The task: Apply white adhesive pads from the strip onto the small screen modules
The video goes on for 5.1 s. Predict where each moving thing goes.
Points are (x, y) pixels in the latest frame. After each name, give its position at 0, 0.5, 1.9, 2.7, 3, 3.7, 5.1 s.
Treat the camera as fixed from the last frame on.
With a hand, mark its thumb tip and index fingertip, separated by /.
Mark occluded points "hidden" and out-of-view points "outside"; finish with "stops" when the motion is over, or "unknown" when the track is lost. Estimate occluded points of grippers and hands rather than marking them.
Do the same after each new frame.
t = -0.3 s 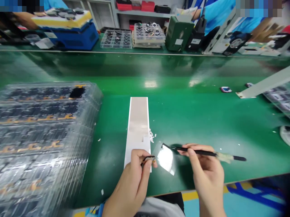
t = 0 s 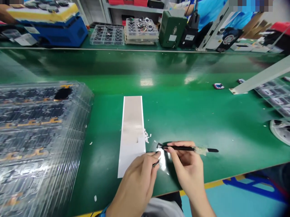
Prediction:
black tweezers with tape wrap: (189, 148) (187, 147) (197, 185) (185, 168) (185, 166) (183, 162) (187, 171)
small screen module with orange flex cable: (155, 163) (155, 163) (138, 164) (132, 157) (133, 156) (134, 156) (139, 156)
left hand: (155, 166)/(161, 163) (156, 165)/(163, 162) (146, 162)/(156, 153) (142, 158)/(146, 135) (142, 157)/(145, 135) (140, 157)/(145, 135) (142, 157)/(147, 136)
right hand: (170, 148)/(172, 146) (168, 146)/(170, 146) (166, 172)/(176, 179) (160, 160)/(165, 164) (160, 159)/(165, 161) (160, 157)/(165, 159) (160, 162)/(166, 165)

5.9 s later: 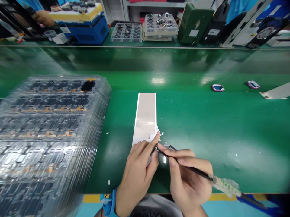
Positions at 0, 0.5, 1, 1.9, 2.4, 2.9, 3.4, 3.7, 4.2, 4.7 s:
black tweezers with tape wrap: (206, 176) (159, 163) (178, 71) (177, 157) (164, 173) (158, 169) (166, 133) (162, 134) (166, 137) (167, 142)
small screen module with orange flex cable: (154, 151) (133, 161) (171, 77) (157, 70) stops
small screen module with orange flex cable: (88, 86) (88, 86) (88, 86) (117, 157) (144, 148) (143, 150) stops
left hand: (154, 151)/(161, 131) (142, 150)/(146, 126) (57, 141)/(81, 125) (87, 174)/(107, 165) (146, 149)/(151, 152) (143, 150)/(149, 149) (144, 148)/(145, 152) (144, 150)/(144, 151) (143, 149)/(142, 151) (141, 149)/(142, 150)
right hand: (172, 158)/(180, 162) (154, 148)/(162, 156) (173, 74)/(176, 76) (160, 147)/(166, 156) (155, 149)/(150, 150) (151, 149)/(144, 146) (161, 131)/(162, 133) (153, 137)/(151, 135) (144, 148)/(147, 154) (143, 148)/(147, 154)

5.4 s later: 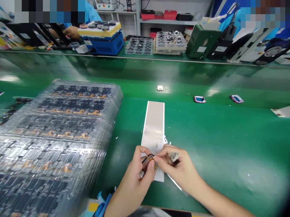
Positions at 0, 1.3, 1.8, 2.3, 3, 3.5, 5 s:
black tweezers with tape wrap: (173, 157) (177, 136) (211, 159) (202, 164) (198, 160) (200, 156) (213, 166)
small screen module with orange flex cable: (149, 162) (159, 165) (150, 157) (152, 158) (151, 159) (150, 161) (176, 173)
left hand: (152, 158)/(151, 160) (155, 166)/(164, 162) (149, 150)/(150, 152) (149, 152)/(154, 156) (149, 152)/(152, 156) (154, 155)/(149, 158) (173, 173)/(179, 169)
right hand: (154, 156)/(157, 164) (163, 138)/(164, 140) (187, 156)/(191, 156) (178, 158)/(182, 159) (176, 156)/(180, 157) (184, 154)/(186, 154) (189, 161)/(190, 161)

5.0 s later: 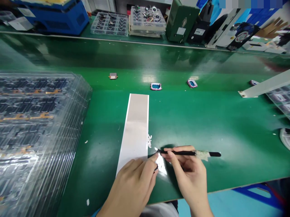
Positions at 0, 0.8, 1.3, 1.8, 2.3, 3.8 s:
black tweezers with tape wrap: (190, 153) (212, 173) (199, 201) (194, 189) (193, 184) (190, 187)
small screen module with orange flex cable: (155, 168) (147, 168) (139, 164) (139, 160) (139, 159) (139, 157)
left hand: (152, 169)/(159, 163) (150, 167)/(156, 167) (142, 163)/(151, 142) (140, 163)/(147, 136) (141, 162)/(145, 136) (140, 161)/(144, 134)
right hand: (169, 152)/(170, 151) (187, 166)/(193, 169) (167, 180)/(174, 194) (162, 170)/(169, 180) (163, 167)/(168, 174) (159, 167)/(163, 176)

